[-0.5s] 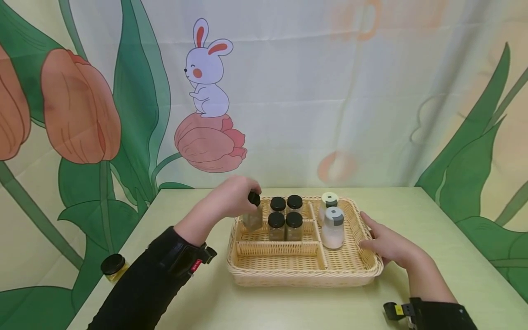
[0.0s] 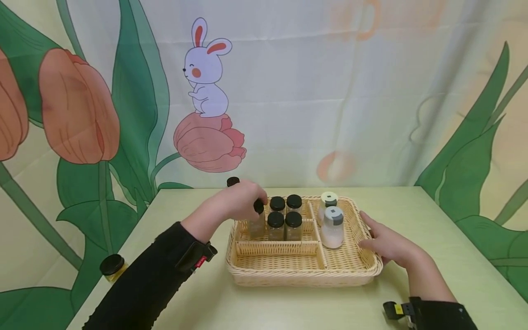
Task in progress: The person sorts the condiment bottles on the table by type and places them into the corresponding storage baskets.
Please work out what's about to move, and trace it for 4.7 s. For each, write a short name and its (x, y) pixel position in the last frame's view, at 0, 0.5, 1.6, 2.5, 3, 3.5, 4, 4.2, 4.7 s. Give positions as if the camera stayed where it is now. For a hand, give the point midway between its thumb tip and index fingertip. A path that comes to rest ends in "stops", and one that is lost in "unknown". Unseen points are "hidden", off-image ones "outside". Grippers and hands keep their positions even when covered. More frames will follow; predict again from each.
left hand: (261, 210) (262, 217) (262, 219) (265, 215) (253, 210) (239, 209) (222, 217) (216, 219) (199, 222)

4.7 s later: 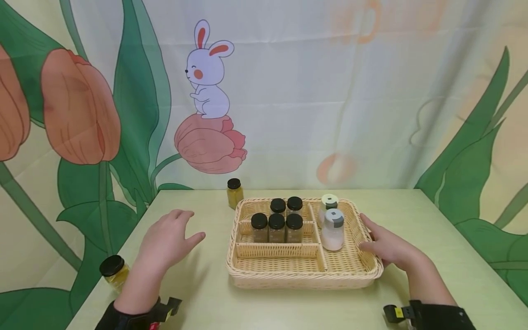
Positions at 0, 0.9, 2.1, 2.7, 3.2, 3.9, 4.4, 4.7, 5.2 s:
black-lidded jar of yellow condiment: (116, 272) (116, 272) (128, 276) (143, 259) (148, 254) (153, 245) (157, 233) (161, 226) (176, 219)
left hand: (200, 223) (161, 239) (144, 254) (146, 244) (151, 237) (154, 230) (161, 216) (164, 210) (180, 203)

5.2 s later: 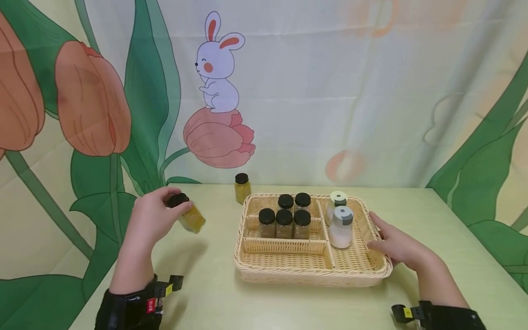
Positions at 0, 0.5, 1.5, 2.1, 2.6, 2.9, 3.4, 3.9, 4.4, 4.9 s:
black-lidded jar of yellow condiment: (187, 213) (197, 212) (236, 221) (254, 229) (268, 234) (276, 237) (288, 243) (293, 245) (300, 248) (307, 250)
left hand: (189, 197) (199, 195) (241, 207) (260, 215) (275, 224) (283, 226) (295, 233) (302, 233) (308, 235) (313, 241)

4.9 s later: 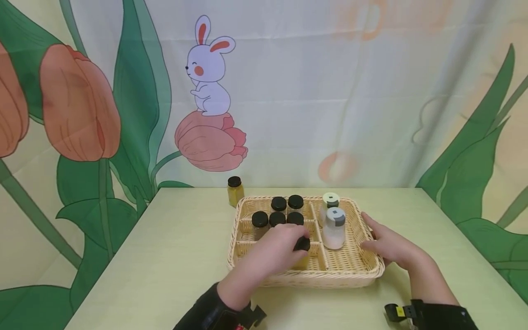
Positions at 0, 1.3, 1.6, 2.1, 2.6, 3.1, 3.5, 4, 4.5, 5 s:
left hand: (307, 242) (298, 246) (286, 237) (260, 208) (245, 197) (242, 190) (241, 187) (238, 181) stops

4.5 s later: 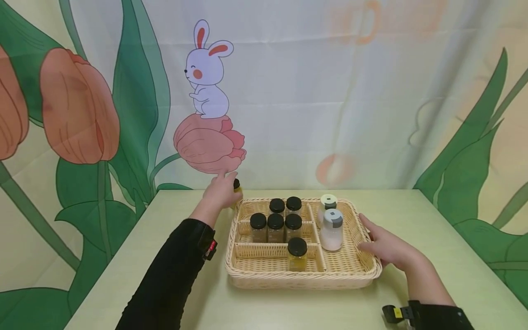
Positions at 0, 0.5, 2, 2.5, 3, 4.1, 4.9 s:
black-lidded jar of yellow condiment: (237, 191) (237, 192) (229, 199) (227, 195) (224, 192) (232, 190) (246, 203)
left hand: (238, 181) (240, 183) (234, 187) (232, 182) (230, 180) (237, 177) (248, 194)

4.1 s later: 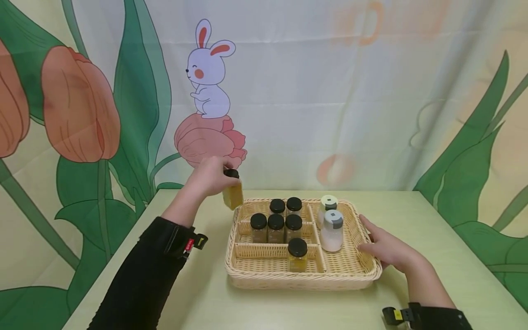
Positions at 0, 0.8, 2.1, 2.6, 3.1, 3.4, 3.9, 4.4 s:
black-lidded jar of yellow condiment: (233, 190) (247, 203) (262, 236) (266, 250) (270, 254) (272, 257) stops
left hand: (238, 177) (249, 194) (265, 223) (270, 235) (274, 244) (276, 248) (278, 252) (278, 253)

